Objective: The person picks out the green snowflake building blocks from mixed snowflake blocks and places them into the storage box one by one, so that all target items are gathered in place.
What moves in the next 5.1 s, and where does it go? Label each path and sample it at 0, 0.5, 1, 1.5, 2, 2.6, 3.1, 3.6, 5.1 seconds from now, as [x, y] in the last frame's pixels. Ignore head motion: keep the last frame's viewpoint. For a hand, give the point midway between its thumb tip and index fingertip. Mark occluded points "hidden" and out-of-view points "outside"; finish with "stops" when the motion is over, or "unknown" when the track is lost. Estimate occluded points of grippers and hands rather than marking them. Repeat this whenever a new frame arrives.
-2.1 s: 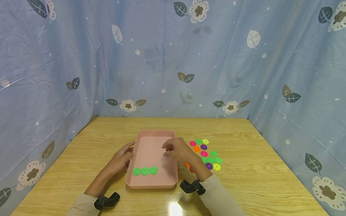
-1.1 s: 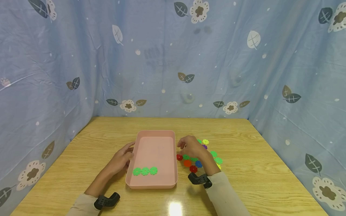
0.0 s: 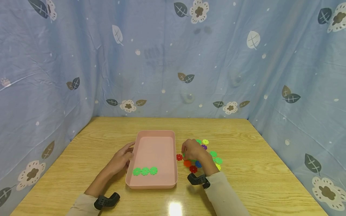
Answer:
green snowflake block: [184, 155] [184, 155] [184, 154] [183, 153] [182, 149] [180, 146] [175, 147] [171, 150] [163, 163]
right hand: [183, 158] [185, 158] [185, 157] [185, 153] [183, 149] [181, 146] [177, 146] [173, 150] [163, 161]

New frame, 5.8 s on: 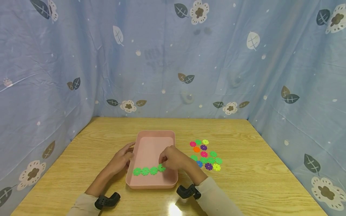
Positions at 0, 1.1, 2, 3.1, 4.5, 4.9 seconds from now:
right hand: [163, 166] [164, 169] [163, 168] [162, 162] [183, 145] [188, 149]

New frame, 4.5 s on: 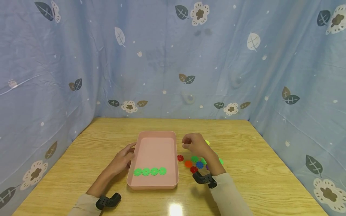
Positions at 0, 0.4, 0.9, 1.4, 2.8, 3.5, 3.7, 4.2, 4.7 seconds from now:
green snowflake block: [195, 159] [195, 159] [195, 159] [194, 158] [195, 154] [189, 149] [188, 149] [184, 148] [179, 151]
right hand: [183, 146] [188, 149] [192, 156] [194, 160] [196, 154] [190, 148] [189, 148] [186, 148] [180, 151]

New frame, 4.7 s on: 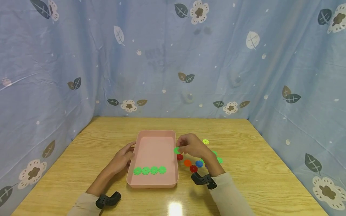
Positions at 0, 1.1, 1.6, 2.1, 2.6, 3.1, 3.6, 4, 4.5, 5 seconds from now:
green snowflake block: [177, 151] [171, 160] [171, 164] [172, 167] [171, 171] stops
right hand: [179, 150] [173, 159] [171, 164] [171, 167] [171, 169] stops

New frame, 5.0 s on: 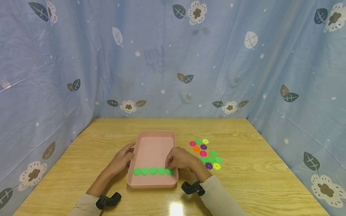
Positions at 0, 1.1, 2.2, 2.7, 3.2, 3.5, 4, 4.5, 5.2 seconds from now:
green snowflake block: [198, 142] [198, 142] [198, 142] [198, 141] [198, 142] [198, 142] [198, 142] [196, 137] [186, 131]
right hand: [169, 169] [177, 146] [197, 140] [196, 141] [198, 141] [199, 142] [200, 141] [197, 137] [187, 131]

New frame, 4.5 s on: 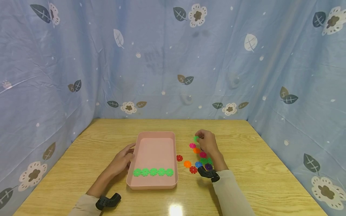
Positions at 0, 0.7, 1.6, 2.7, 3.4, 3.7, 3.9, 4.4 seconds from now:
green snowflake block: [196, 139] [186, 133] [158, 142] [141, 162] [139, 165] stops
right hand: [197, 138] [188, 132] [159, 141] [142, 162] [141, 166] [141, 167] [140, 167] [141, 160]

